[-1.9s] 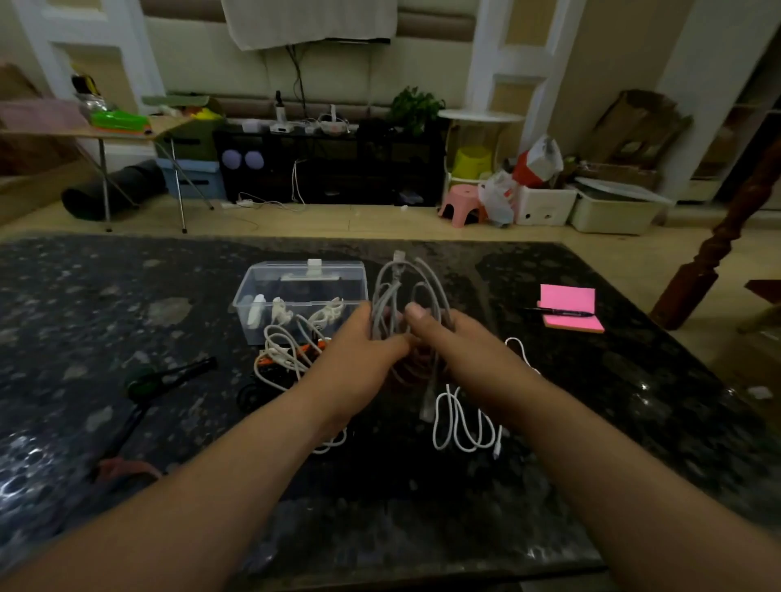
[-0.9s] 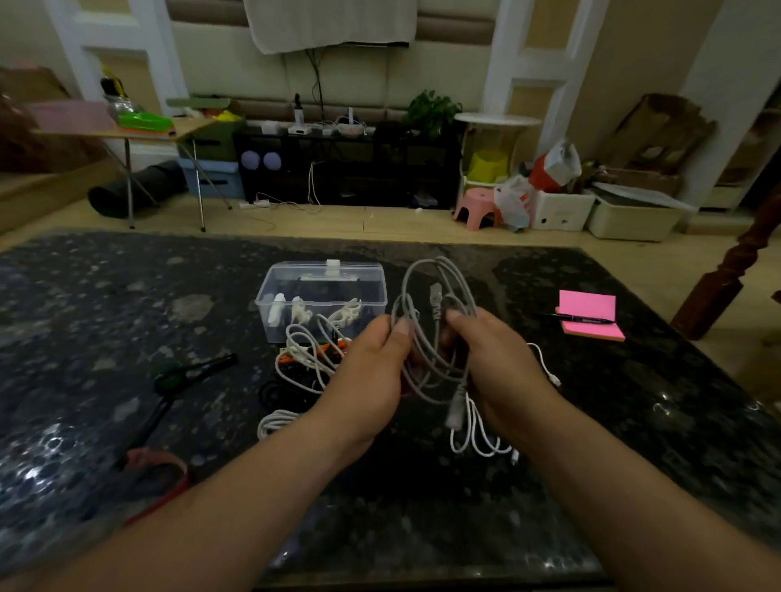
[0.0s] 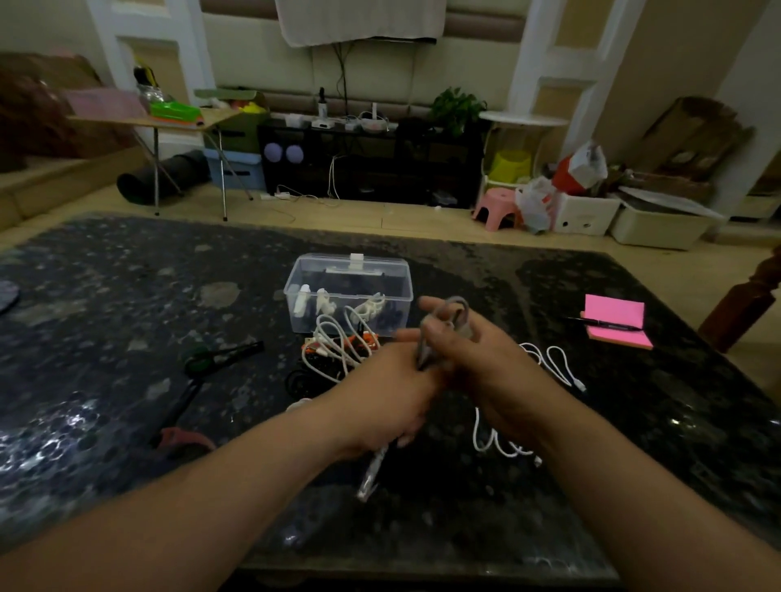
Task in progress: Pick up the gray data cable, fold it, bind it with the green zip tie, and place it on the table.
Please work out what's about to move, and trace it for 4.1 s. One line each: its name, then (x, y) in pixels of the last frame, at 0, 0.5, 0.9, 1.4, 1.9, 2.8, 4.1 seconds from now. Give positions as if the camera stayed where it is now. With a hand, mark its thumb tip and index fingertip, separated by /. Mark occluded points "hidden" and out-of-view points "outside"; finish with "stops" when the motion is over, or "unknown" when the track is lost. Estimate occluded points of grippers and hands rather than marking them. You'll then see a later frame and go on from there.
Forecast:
gray data cable: (430, 348) (339, 309) (364, 310) (401, 341) (353, 344) (56, 243) (186, 301)
left hand: (450, 362)/(456, 376) (368, 288)/(381, 333) (400, 325)/(401, 337) (423, 381)/(409, 398) (356, 388)/(372, 392) (76, 253)/(89, 283) (199, 321)/(184, 343)
right hand: (421, 332)/(412, 317) (351, 404)/(353, 446) (372, 378)/(385, 408) (384, 338)/(383, 329) (333, 307)/(327, 338) (206, 340)/(209, 339) (210, 379)/(237, 382)

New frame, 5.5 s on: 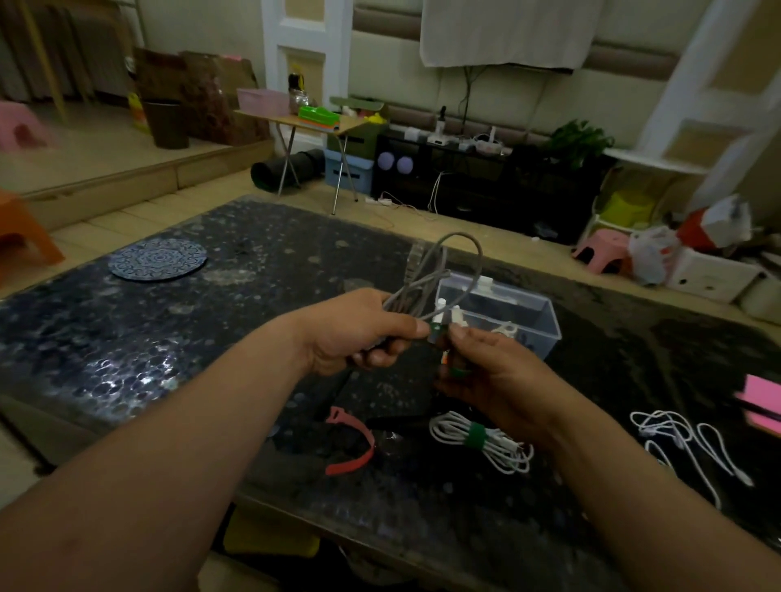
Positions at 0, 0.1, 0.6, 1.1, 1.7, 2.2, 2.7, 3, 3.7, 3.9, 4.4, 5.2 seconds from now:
gray data cable: (421, 293) (443, 309) (567, 331) (592, 337) (584, 334) (596, 342) (559, 329) (594, 330) (603, 335) (596, 335) (591, 333) (606, 323)
green cable tie: (444, 342) (465, 341) (534, 343) (593, 348) (578, 342) (593, 345) (609, 348) hidden hidden hidden (596, 353) (616, 346)
left hand: (422, 333)/(400, 339) (443, 357)/(419, 355) (530, 375)/(561, 385) (570, 390)/(589, 396) (569, 363)/(579, 382) (573, 348)/(577, 390) (544, 314)/(562, 355) (566, 332)/(573, 369) (586, 333)/(583, 378) (570, 331)/(590, 366) (562, 326)/(570, 347) (584, 318)/(624, 357)
right hand: (445, 331)/(430, 349) (477, 324)/(464, 360) (543, 352)/(536, 363) (579, 353)/(581, 376) (569, 349)/(575, 383) (564, 366)/(567, 392) (592, 356)/(584, 373) (576, 357)/(573, 379) (574, 358)/(557, 381) (571, 357)/(557, 379) (585, 365)/(582, 372) (608, 360)/(583, 327)

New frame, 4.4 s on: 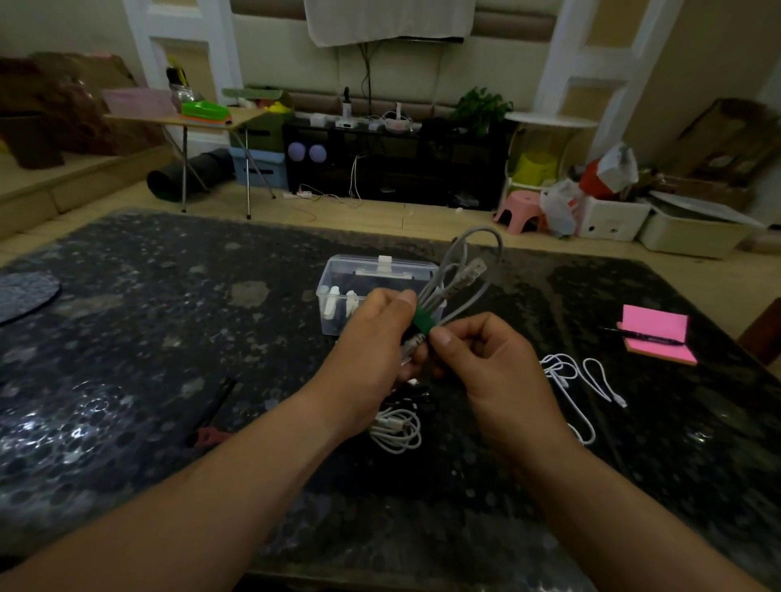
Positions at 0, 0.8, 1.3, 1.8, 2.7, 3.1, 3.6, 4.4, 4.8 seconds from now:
gray data cable: (439, 299) (431, 287) (424, 300) (434, 298) (424, 315) (440, 321) (418, 316) (426, 332) (412, 330)
green cable tie: (422, 321) (414, 313) (409, 320) (417, 319) (422, 315) (451, 333) (413, 322) (407, 343) (395, 335)
left hand: (411, 297)/(422, 317) (413, 286)/(449, 319) (399, 284)/(414, 311) (433, 332)/(425, 340) (412, 313)/(446, 341) (408, 319)/(444, 335) (405, 311)/(436, 374) (398, 359)/(396, 360) (392, 348)/(381, 348)
right hand: (438, 332)/(438, 340) (436, 325)/(415, 296) (428, 327)/(416, 332) (435, 321)/(428, 342) (431, 314)/(390, 328) (412, 324)/(407, 327) (415, 321)/(405, 347) (415, 325)/(383, 341) (403, 343)/(395, 351)

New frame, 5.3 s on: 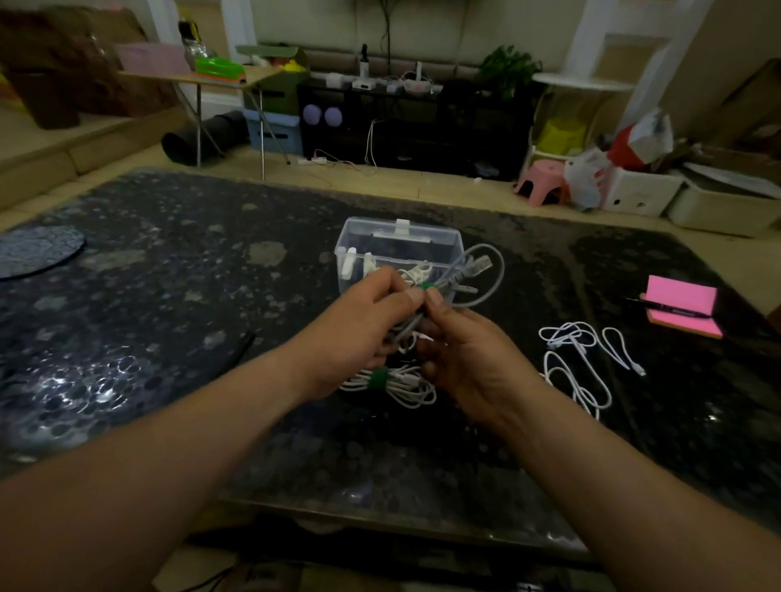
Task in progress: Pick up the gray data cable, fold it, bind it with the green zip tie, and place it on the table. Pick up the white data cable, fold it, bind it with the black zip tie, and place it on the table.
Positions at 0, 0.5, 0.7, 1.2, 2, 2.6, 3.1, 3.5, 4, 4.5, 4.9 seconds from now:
gray data cable: (442, 287) (400, 296) (401, 295) (371, 368) (417, 323) (407, 327) (396, 331) stops
green cable tie: (425, 288) (388, 295) (391, 295) (361, 363) (404, 321) hidden hidden hidden hidden hidden (399, 342)
white data cable: (409, 339) (409, 339) (409, 339) (396, 306) (552, 223) (550, 227) (563, 247) (587, 233) (551, 259) (527, 272) (518, 250)
left hand: (416, 292)/(405, 309) (381, 301)/(377, 300) (385, 301)/(382, 297) (350, 368)/(350, 360) (391, 329)/(391, 324) (488, 298)/(450, 361) (484, 259)/(464, 246) (481, 269)/(430, 252) (509, 309)/(537, 321) (506, 283)/(536, 297) (546, 328)/(535, 347)
right hand: (420, 295)/(402, 306) (440, 286)/(453, 274) (446, 288)/(445, 281) (371, 334)/(400, 299) (643, 184)/(615, 192) (633, 177)/(609, 181) (676, 194)/(644, 201) (705, 197)/(686, 194) (603, 220)/(575, 216) (587, 231)/(564, 231) (581, 228)/(565, 226)

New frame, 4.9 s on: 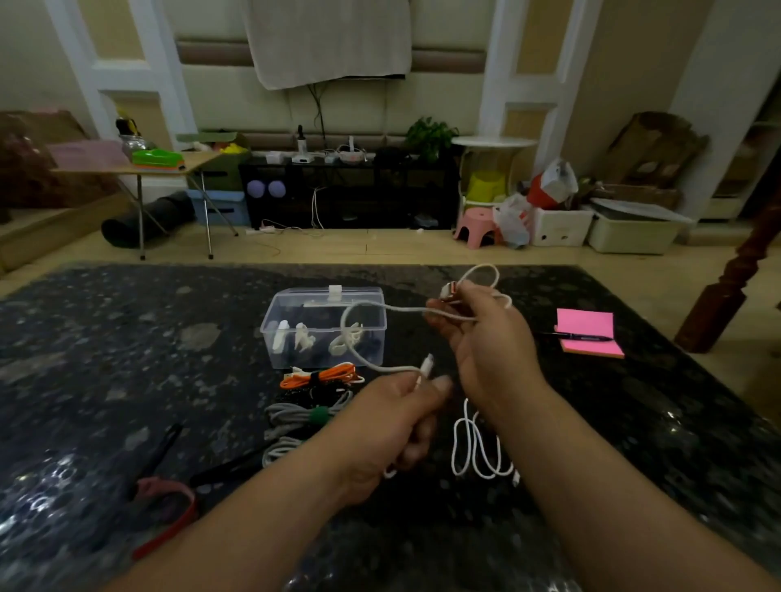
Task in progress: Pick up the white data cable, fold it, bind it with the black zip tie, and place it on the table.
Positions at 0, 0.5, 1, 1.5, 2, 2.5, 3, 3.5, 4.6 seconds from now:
white data cable: (409, 315) (409, 310) (417, 357) (410, 388) (397, 373) (403, 352) (400, 360) (373, 341) (355, 368)
left hand: (441, 382)/(431, 402) (379, 333)/(393, 374) (401, 334)/(415, 342) (402, 345)/(408, 346) (398, 354)/(417, 362) (432, 374)/(421, 374) (431, 363)/(421, 389) (392, 330)/(401, 332) (377, 373)/(375, 391)
right hand: (462, 288)/(449, 288) (497, 293)/(475, 290) (445, 320)/(431, 332) (438, 390)/(435, 401) (421, 391)/(424, 398) (426, 382)/(418, 326) (409, 372)/(388, 338) (398, 361)/(382, 347) (372, 360)/(366, 356)

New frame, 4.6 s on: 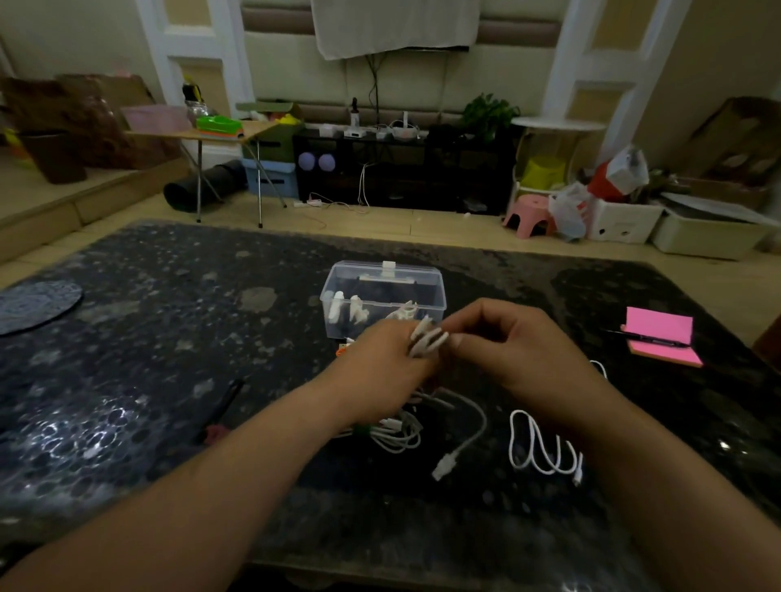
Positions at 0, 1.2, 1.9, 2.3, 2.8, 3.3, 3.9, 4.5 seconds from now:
white data cable: (426, 344) (419, 363) (436, 368) (428, 371) (378, 360) (267, 312) (162, 273) (270, 280)
black cable tie: (223, 404) (223, 404) (223, 404) (223, 404) (223, 404) (219, 405) (214, 406) (325, 294)
left hand: (447, 352)/(443, 371) (451, 385)/(452, 383) (456, 395)/(464, 371) (440, 385)/(449, 381) (378, 377)/(364, 375) (262, 330)/(250, 346) (172, 281)/(170, 315) (278, 307)/(274, 322)
right hand: (446, 338)/(440, 333) (434, 356)/(431, 363) (436, 326)/(451, 356) (424, 339)/(445, 372) (377, 324)/(383, 364) (273, 272)/(276, 312) (226, 414)/(212, 407) (325, 301)/(319, 312)

